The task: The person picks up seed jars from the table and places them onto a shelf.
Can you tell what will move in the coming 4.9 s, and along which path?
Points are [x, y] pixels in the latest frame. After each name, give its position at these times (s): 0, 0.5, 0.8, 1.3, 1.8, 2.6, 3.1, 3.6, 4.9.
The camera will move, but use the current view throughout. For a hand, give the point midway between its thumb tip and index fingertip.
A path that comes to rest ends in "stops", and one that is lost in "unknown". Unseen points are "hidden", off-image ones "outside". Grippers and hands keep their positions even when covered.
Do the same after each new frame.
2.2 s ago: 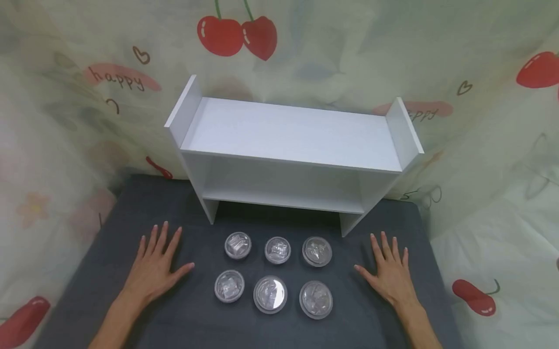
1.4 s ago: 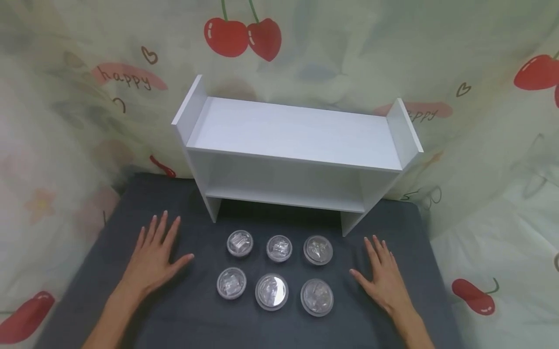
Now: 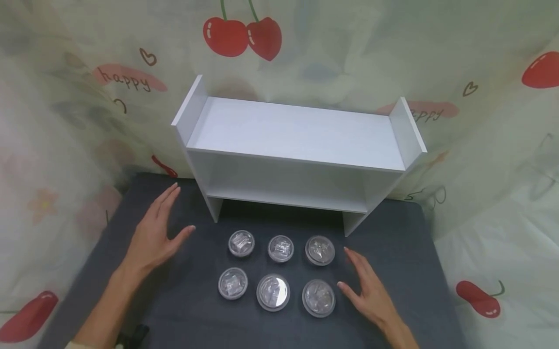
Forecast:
clear plastic seed jar with lid: [318, 299] [318, 299] [318, 299] [318, 299] [318, 299] [317, 297] [318, 297] [318, 288] [314, 246]
left hand: [190, 208] [181, 193] [181, 182] [176, 159] [181, 139] [184, 128] [183, 120] [187, 114] [189, 112]
right hand: [339, 263] [334, 270] [328, 275] [324, 280] [318, 285] [317, 291] [315, 291] [316, 282] [313, 243]

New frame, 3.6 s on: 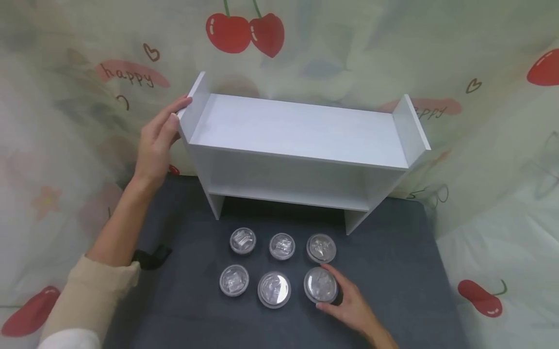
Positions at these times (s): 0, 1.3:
clear plastic seed jar with lid: [320, 286] [316, 244]
right hand: [318, 280] [315, 241]

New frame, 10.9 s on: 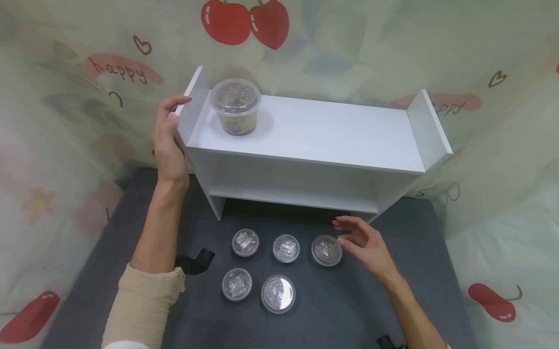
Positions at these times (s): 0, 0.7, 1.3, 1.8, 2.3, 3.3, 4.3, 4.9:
clear plastic seed jar with lid: [327, 251] [327, 251] [327, 251] [327, 251] [325, 253] [326, 253] [331, 248] [336, 242]
right hand: [336, 229] [336, 240] [334, 243] [332, 246] [328, 248] [327, 249] [332, 245] [338, 238]

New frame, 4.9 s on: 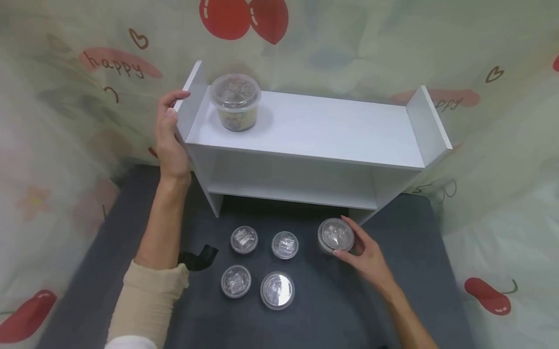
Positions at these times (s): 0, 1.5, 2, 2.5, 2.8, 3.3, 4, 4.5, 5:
clear plastic seed jar with lid: [335, 237] [333, 221] [335, 214] [338, 203] [335, 194] [334, 170] [325, 131] [323, 118] [314, 109]
right hand: [336, 233] [335, 219] [336, 211] [339, 201] [338, 190] [336, 166] [327, 125] [327, 109] [319, 99]

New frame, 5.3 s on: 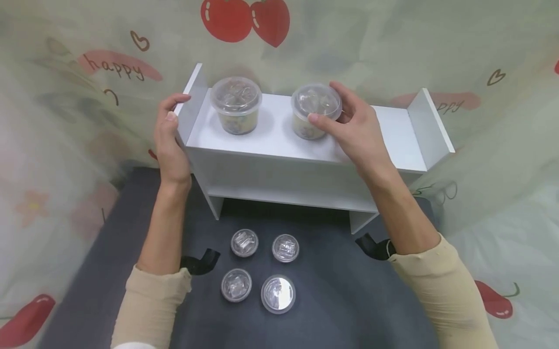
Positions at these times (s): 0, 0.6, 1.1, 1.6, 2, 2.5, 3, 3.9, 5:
right hand: [320, 102] [321, 103] [333, 106] [348, 121] [342, 145] [338, 186] [325, 209] [302, 247] [287, 271]

